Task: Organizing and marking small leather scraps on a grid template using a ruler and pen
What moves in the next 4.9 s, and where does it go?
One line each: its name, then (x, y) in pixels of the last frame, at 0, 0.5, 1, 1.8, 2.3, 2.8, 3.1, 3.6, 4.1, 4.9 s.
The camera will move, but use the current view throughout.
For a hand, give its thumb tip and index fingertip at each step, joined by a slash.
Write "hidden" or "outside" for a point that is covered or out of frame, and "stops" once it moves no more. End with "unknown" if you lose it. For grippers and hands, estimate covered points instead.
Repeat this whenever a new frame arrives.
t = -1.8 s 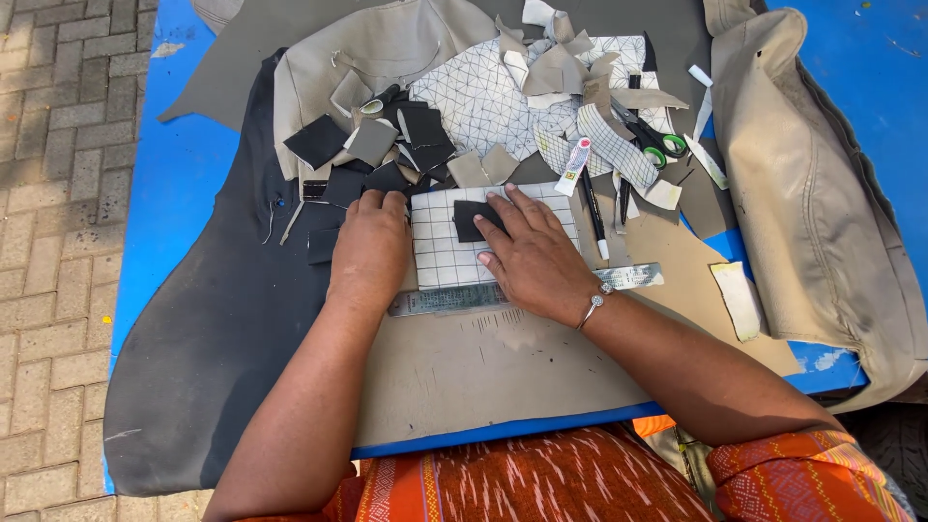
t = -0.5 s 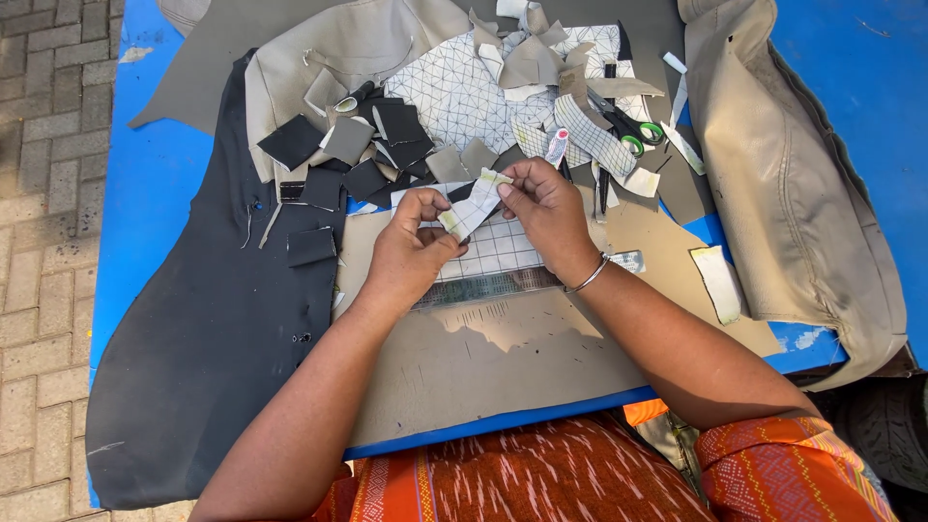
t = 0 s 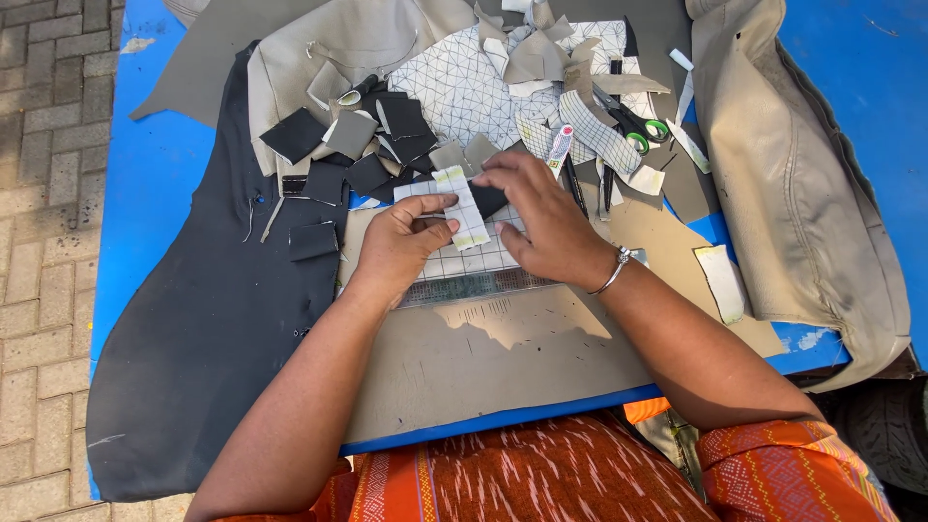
black leather square: (487, 197) (487, 197) (487, 197) (487, 197) (487, 197) (487, 197) (501, 168) (497, 202) (491, 188) (495, 189)
folded black leather strip with white backing: (461, 207) (474, 241) (475, 239) (476, 240) (476, 234) (475, 227) (501, 191) hidden hidden (485, 205)
folded grey leather piece: (448, 157) (448, 157) (448, 157) (448, 157) (448, 157) (448, 157) (459, 160) (475, 197) (472, 219) (457, 224)
left hand: (462, 225)/(457, 202) (446, 237)/(447, 224) (473, 289)/(477, 265) (465, 269)/(475, 265) (463, 267)/(470, 263) (446, 175)/(447, 142) (445, 164)/(444, 149) (466, 215)/(466, 209) (468, 209)/(461, 198) (439, 195)/(445, 182)
right hand: (498, 219)/(478, 179) (479, 244)/(475, 219) (480, 238)/(479, 220) (516, 249)/(483, 242) (496, 259)/(483, 259) (486, 250)/(483, 232) (518, 202)/(513, 191) (485, 207)/(480, 182) (484, 210)/(483, 214) (458, 258)/(452, 255)

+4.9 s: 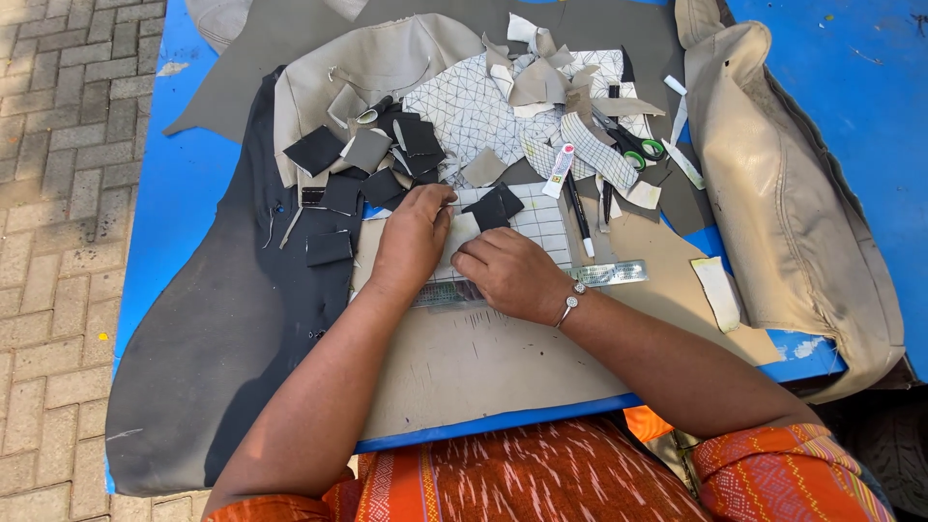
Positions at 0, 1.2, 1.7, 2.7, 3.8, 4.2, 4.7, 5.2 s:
black leather square: (499, 203) (499, 203) (499, 203) (505, 196) (522, 192) stops
folded grey leather piece: (463, 231) (458, 234) (456, 239) (463, 229) (453, 226) (516, 158) (524, 172) (524, 172)
folded black leather strip with white backing: (328, 248) (328, 248) (328, 248) (328, 248) (328, 248) (326, 229) (449, 222) (471, 218)
left hand: (446, 207)/(452, 194) (441, 235)/(442, 224) (446, 245)/(446, 244) (447, 249)/(451, 243) (436, 238)/(438, 222) (360, 258)/(345, 221) (461, 241)/(453, 187) (459, 216)/(456, 212)
right hand: (463, 263)/(457, 261) (471, 230)/(467, 218) (462, 261)/(455, 228) (508, 224)/(501, 204) (485, 239)/(472, 232) (540, 176)/(530, 164) (469, 236)/(471, 217) (488, 221)/(497, 208)

